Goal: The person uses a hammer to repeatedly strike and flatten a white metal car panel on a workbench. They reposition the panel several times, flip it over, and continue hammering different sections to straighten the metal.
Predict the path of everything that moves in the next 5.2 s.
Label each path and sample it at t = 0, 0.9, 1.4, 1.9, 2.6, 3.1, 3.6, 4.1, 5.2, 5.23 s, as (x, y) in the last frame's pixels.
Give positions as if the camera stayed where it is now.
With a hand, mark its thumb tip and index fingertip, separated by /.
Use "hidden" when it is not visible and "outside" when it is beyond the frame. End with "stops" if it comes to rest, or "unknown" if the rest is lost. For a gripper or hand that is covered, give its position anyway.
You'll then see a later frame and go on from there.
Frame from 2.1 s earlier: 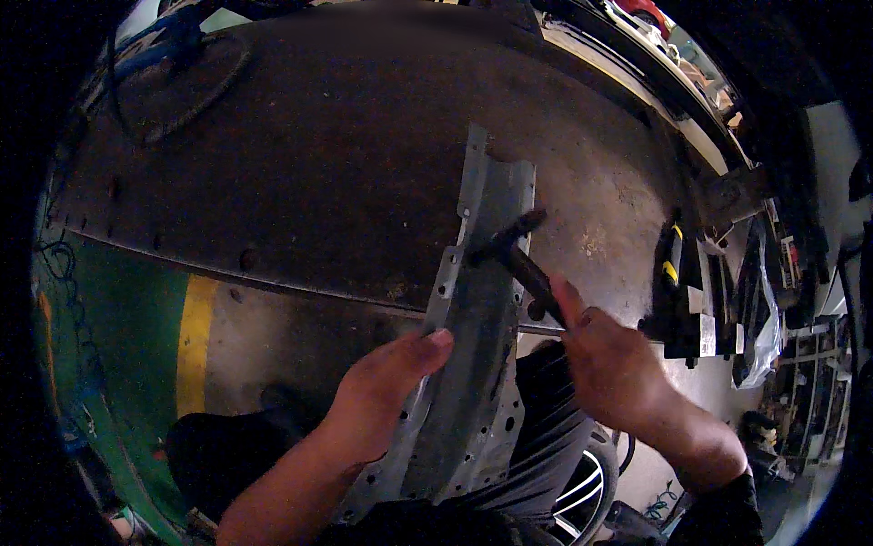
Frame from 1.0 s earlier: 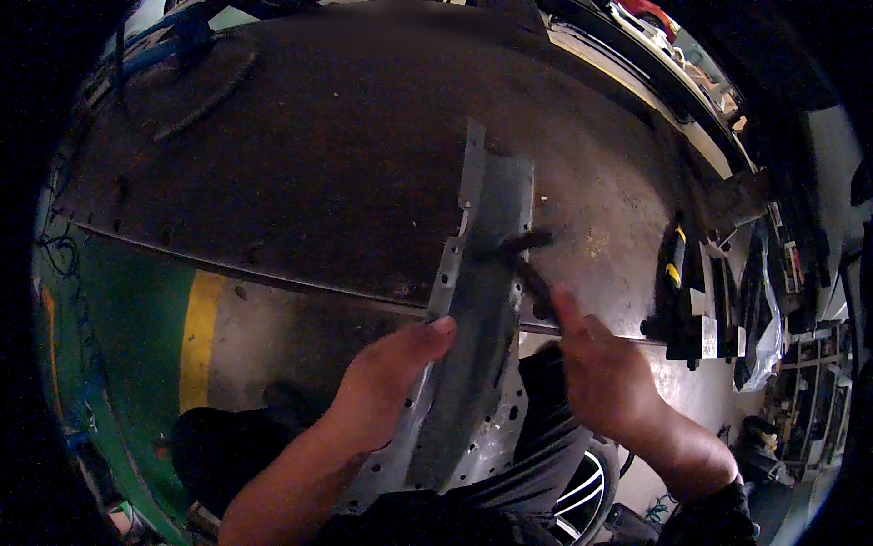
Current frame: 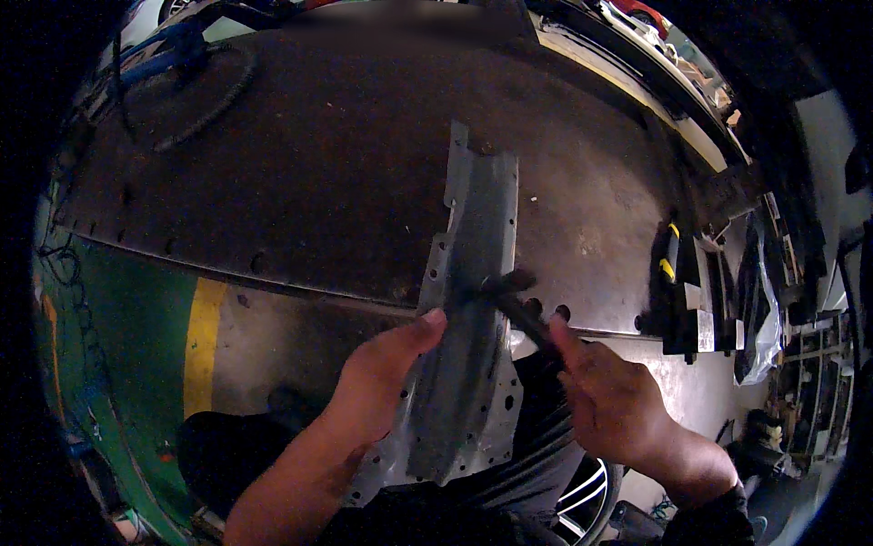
white and gray metal car panel: (468, 328) (470, 277) (424, 264) (443, 295) (415, 317) (439, 318) (447, 330) (500, 277) (358, 398) (362, 397)
square-headed hammer: (525, 318) (627, 252) (616, 247) (621, 261) stops
left hand: (439, 317)/(452, 325) (425, 373)/(437, 329) (391, 454)/(421, 335) (421, 498)/(454, 345) (387, 380)/(417, 343) (415, 384)/(420, 337) (433, 407)/(439, 356) (360, 358)/(348, 297) (388, 473)/(387, 434) (387, 472)/(387, 432)
right hand: (577, 386)/(561, 327) (635, 287)/(648, 262) (630, 283)/(640, 261) (516, 401)/(513, 356) (477, 437)/(484, 400) (492, 435)/(495, 394) (490, 444)/(491, 406) (536, 408)/(563, 380) (519, 527)/(566, 489) (523, 522)/(573, 477)

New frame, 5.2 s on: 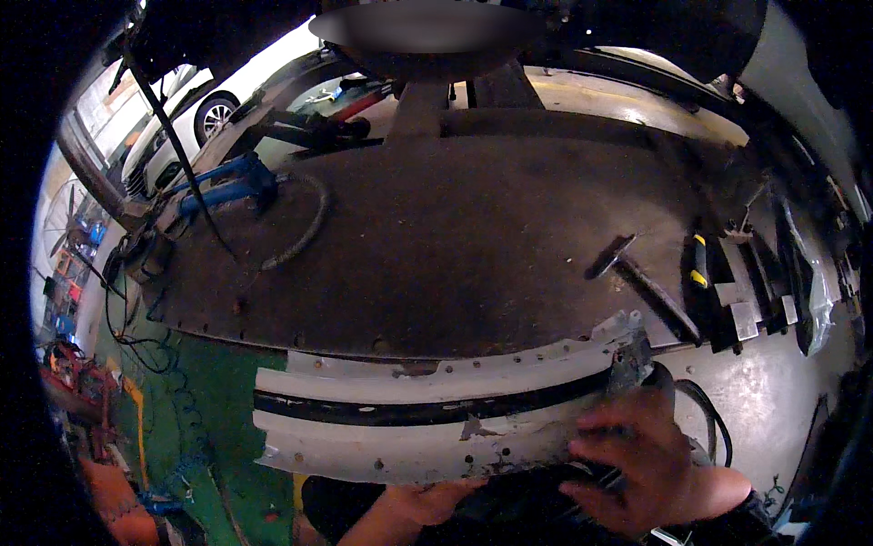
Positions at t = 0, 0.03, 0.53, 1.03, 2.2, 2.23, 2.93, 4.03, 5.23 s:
white and gray metal car panel: (457, 416) (459, 414) (461, 397) (460, 393) (559, 364) (561, 364) (547, 365) (537, 348) (545, 343)
left hand: (482, 476)/(479, 446) (481, 474)/(479, 444) (434, 419)/(446, 389) (486, 481)/(512, 452) (502, 433)/(477, 415) (495, 431)/(462, 413) (480, 392)/(439, 366) (487, 360)/(457, 348) (492, 363)/(466, 347)
right hand: (566, 486)/(583, 445) (568, 481)/(585, 436) (545, 479)/(548, 401) (534, 480)/(543, 412) (577, 376)/(576, 356) (577, 374)/(576, 355) (568, 369)/(560, 367) (729, 283)/(732, 282) (554, 446)/(557, 435)

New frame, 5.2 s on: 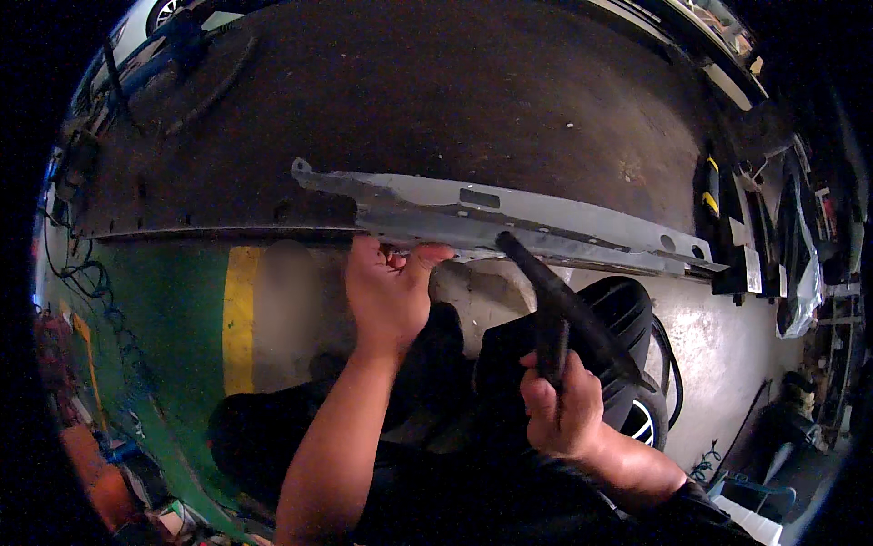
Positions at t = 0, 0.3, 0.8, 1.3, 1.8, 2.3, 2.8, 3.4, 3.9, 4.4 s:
long-headed black body hammer: (552, 334) (528, 299) (518, 324) (547, 342) (547, 301) (582, 335) (560, 304) (547, 328) (744, 380) (691, 111)
left hand: (447, 247)/(412, 221) (440, 250)/(405, 231) (442, 245)/(406, 226) (446, 245)/(409, 227) (440, 245)/(406, 236) (448, 237)/(414, 220) (439, 247)/(409, 227) (434, 246)/(400, 228) (443, 265)/(431, 252) (548, 251)/(534, 244)
right hand: (528, 379)/(531, 362) (521, 349)/(525, 350) (494, 351)/(512, 348) (515, 370)/(529, 359) (522, 342)/(533, 342) (547, 354)/(544, 351) (538, 337)/(540, 339) (520, 344)/(535, 339) (738, 395)/(704, 363) (709, 146)/(722, 141)

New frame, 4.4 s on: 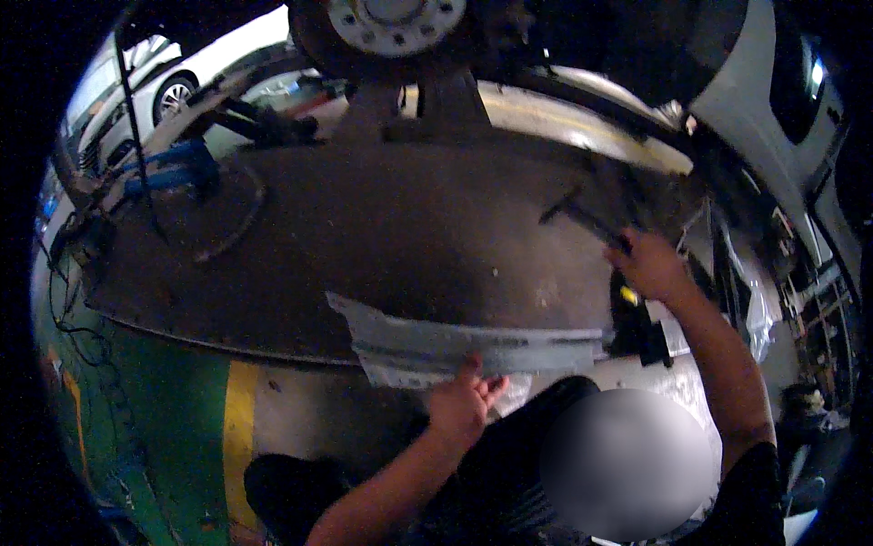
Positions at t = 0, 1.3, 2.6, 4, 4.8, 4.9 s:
white and gray metal car panel: (471, 352) (285, 376) (186, 468) hidden hidden hidden
long-headed black body hammer: (595, 228) (514, 260) hidden hidden hidden hidden
left hand: (487, 367)/(481, 362) (299, 428)/(296, 405) (290, 405)/(283, 393) unknown
right hand: (612, 253)/(626, 242) (530, 281)/(541, 270) (471, 482)/(465, 467) unknown

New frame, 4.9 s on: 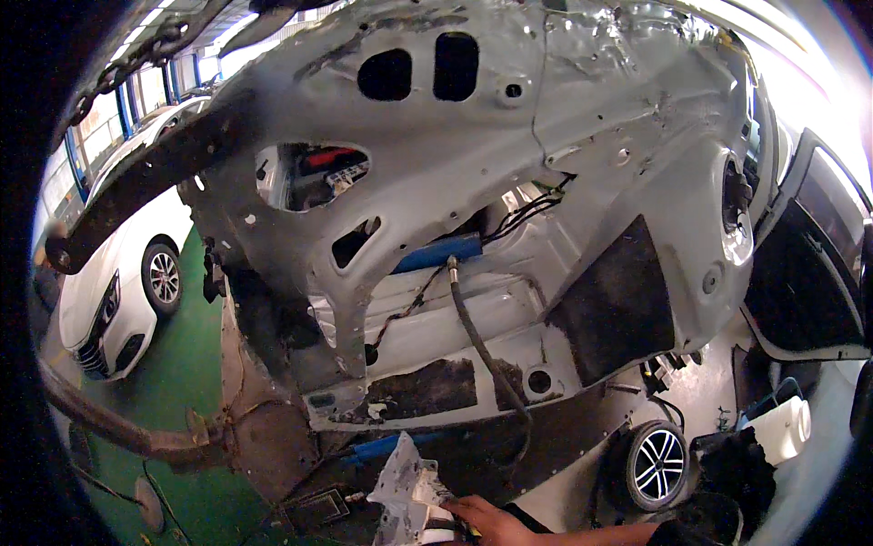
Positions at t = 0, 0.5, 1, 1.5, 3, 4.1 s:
white and gray metal car panel: (412, 516) (387, 489) (423, 459) hidden (483, 470) outside
left hand: (417, 539)/(405, 520) (419, 543)/(405, 527) (447, 519)/(441, 516) (487, 498)/(483, 499) (479, 491)/(452, 484) outside
right hand: (454, 544)/(447, 504) (447, 530)/(444, 498) (484, 516)/(479, 483) (498, 495)/(494, 465) (507, 506)/(498, 498) (521, 523)/(505, 502)

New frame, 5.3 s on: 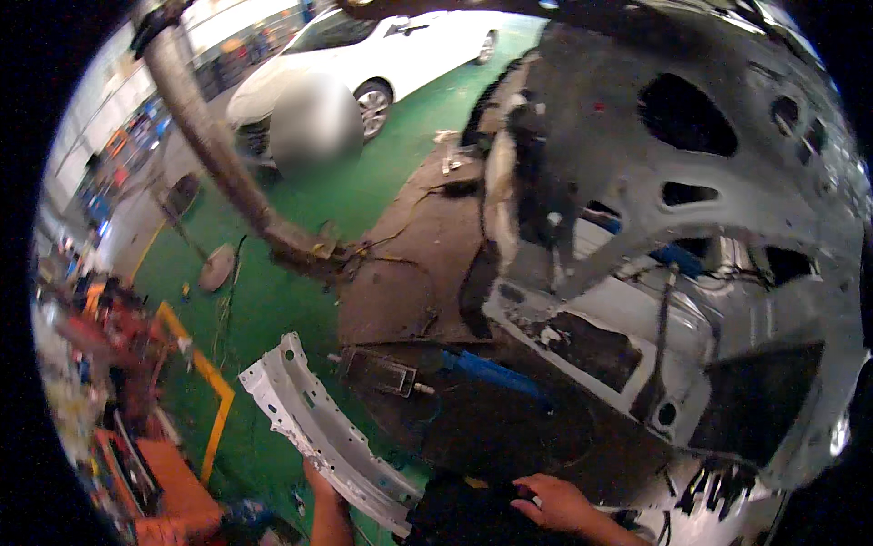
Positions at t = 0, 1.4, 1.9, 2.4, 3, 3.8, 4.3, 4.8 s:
white and gray metal car panel: (325, 437) (312, 471) (313, 475) (366, 509) (385, 519) (404, 533) outside outside
small rusty metal block: hidden hidden (353, 453) (406, 536) (410, 530) (424, 529) outside outside
left hand: (305, 444)/(319, 428) (298, 476)/(320, 465) (315, 490)/(332, 479) (369, 530)/(375, 513) (383, 518)/(384, 520) (408, 539)/(404, 533) outside outside
right hand: (515, 504)/(519, 483) (417, 331)/(417, 319) (358, 454)/(366, 446) (399, 539)/(414, 531) outside/(413, 526) (420, 544)/(426, 526) outside/(444, 544) outside

